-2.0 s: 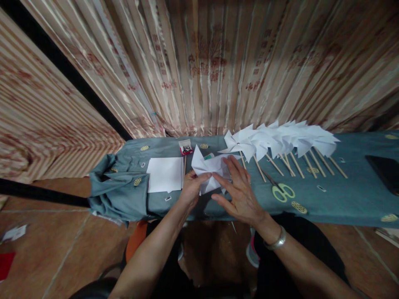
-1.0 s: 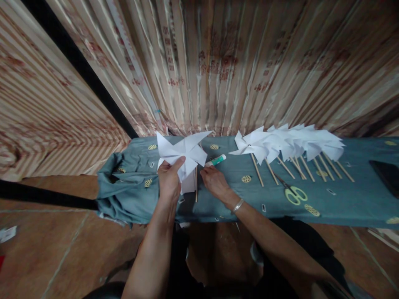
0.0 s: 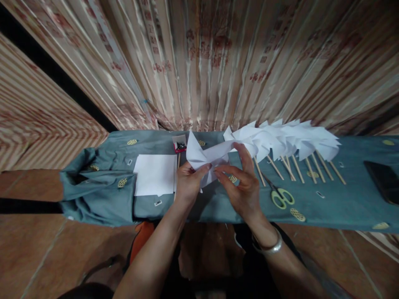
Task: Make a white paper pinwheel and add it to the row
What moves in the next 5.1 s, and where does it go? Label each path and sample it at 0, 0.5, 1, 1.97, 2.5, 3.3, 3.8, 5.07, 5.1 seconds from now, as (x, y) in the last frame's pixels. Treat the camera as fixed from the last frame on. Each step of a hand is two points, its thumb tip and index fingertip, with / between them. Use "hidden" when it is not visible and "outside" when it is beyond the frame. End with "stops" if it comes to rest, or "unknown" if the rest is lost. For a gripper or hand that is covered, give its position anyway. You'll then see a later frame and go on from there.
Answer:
white paper pinwheel: (209, 163) (212, 163) (211, 164) (211, 166) (211, 168) (211, 170) (211, 170) stops
left hand: (213, 165)/(207, 163) (217, 165)/(210, 162) (214, 166)/(208, 164) (215, 168)/(209, 163) (214, 170)/(209, 166) (214, 172)/(211, 171) (213, 172)/(210, 173) stops
right hand: (219, 171)/(215, 171) (218, 167)/(216, 166) (216, 168)/(214, 168) (213, 170)/(228, 147) (212, 172)/(214, 169) (213, 174)/(215, 170) stops

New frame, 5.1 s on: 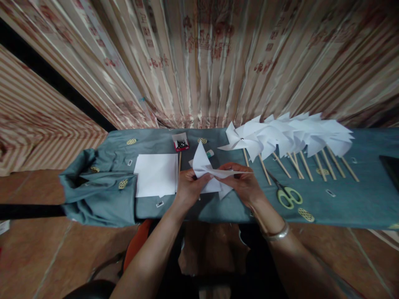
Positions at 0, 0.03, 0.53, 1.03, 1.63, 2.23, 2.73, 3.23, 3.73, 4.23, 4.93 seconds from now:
white paper pinwheel: (211, 174) (211, 174) (211, 173) (212, 172) (211, 173) (211, 176) (218, 175) (208, 183) (209, 201) (219, 192) (221, 191)
wooden stick: (180, 166) (180, 166) (180, 166) (180, 166) (180, 166) (180, 166) (176, 181) (176, 181) (208, 179) (220, 175) (226, 173)
left hand: (216, 175)/(212, 176) (216, 175)/(212, 176) (218, 175)/(212, 175) (216, 174)/(213, 172) (215, 174)/(213, 173) (216, 178)/(213, 174) (187, 166)/(188, 161) (180, 166)/(180, 156) (211, 186)/(211, 185) (217, 188)/(212, 192) (222, 192)/(213, 191)
right hand: (214, 177)/(218, 173) (214, 177)/(218, 173) (214, 176)/(218, 173) (215, 177)/(216, 173) (215, 175)/(214, 174) (216, 178)/(215, 177) (221, 174)/(223, 175) (217, 184)/(214, 184) (216, 203)/(213, 198) (229, 192)/(224, 184) (229, 189)/(227, 182)

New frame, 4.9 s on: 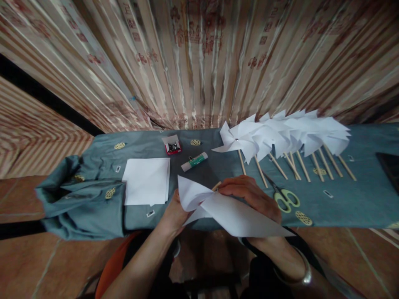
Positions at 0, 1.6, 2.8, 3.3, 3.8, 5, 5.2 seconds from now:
white paper pinwheel: (213, 202) (213, 184) (210, 207) (211, 207) (211, 206) (210, 203) (213, 200)
wooden stick: (216, 188) (197, 235) hidden (223, 296) (221, 292) outside outside
right hand: (221, 201)/(218, 195) (215, 184)/(214, 178) (211, 208)/(215, 201) (211, 207)/(214, 197) (212, 206)/(214, 193) (207, 203)/(216, 198) (205, 196)/(209, 192)

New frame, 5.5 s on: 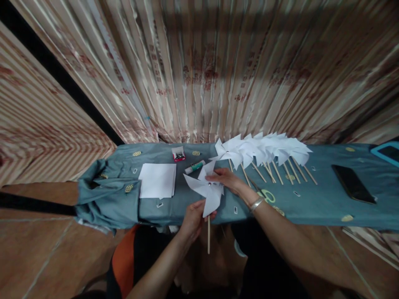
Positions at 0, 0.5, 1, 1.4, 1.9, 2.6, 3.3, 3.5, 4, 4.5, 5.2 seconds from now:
white paper pinwheel: (209, 185) (203, 158) (193, 151) (196, 147) (198, 145) (211, 150) (206, 148) (206, 149) (205, 149) (207, 149) (213, 152)
wooden stick: (209, 231) (204, 194) (201, 183) (203, 180) (204, 177) (209, 182) (206, 179) (206, 178) (208, 184) stops
silver thumbtack: (209, 184) (203, 158) (193, 151) (196, 147) (198, 145) (211, 150) (206, 149) (206, 149) (205, 150) (207, 150) (213, 153)
left hand: (215, 200)/(214, 202) (207, 174)/(206, 175) (198, 167)/(196, 169) (203, 168)/(201, 167) (206, 171)/(204, 170) (213, 178)/(209, 178) (210, 176)/(207, 176) (211, 176)/(207, 176) (211, 177)/(208, 175) (213, 177)/(212, 176) (215, 180)/(211, 180)
right hand: (203, 180)/(207, 180) (224, 160)/(220, 166) (197, 185)/(202, 192) (199, 182)/(203, 188) (202, 178)/(203, 185) (226, 156)/(227, 154) (223, 159)/(224, 159) (221, 160)/(222, 161) (214, 165)/(215, 166) (208, 170)/(208, 172) (233, 154)/(233, 156)

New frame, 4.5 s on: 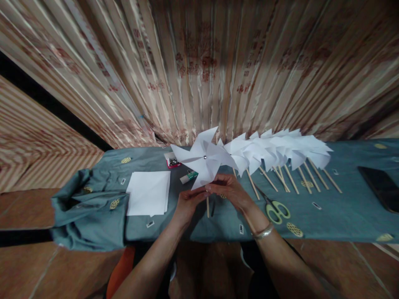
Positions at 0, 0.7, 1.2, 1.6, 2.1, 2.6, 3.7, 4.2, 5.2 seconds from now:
right hand: (204, 187)/(206, 186) (236, 163)/(236, 164) (224, 170)/(224, 175) (216, 175)/(218, 180) (210, 180)/(211, 185) (208, 182)/(210, 190) (226, 168)/(228, 171) (218, 173)/(221, 177) (207, 183)/(210, 189)

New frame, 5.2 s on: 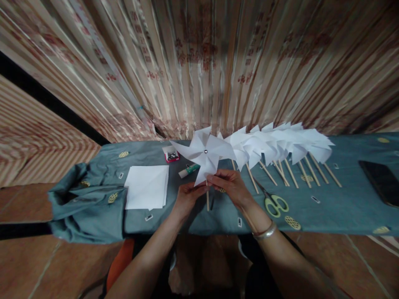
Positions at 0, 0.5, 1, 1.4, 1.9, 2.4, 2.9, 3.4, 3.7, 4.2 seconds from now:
right hand: (205, 176)/(209, 183) (232, 161)/(234, 170) (234, 160)/(235, 163) (226, 164)/(229, 167) (221, 167)/(224, 171) (215, 171)/(217, 175) (211, 175)/(212, 179) (205, 178)/(209, 186) (230, 161)/(229, 163) (225, 163)/(228, 162)

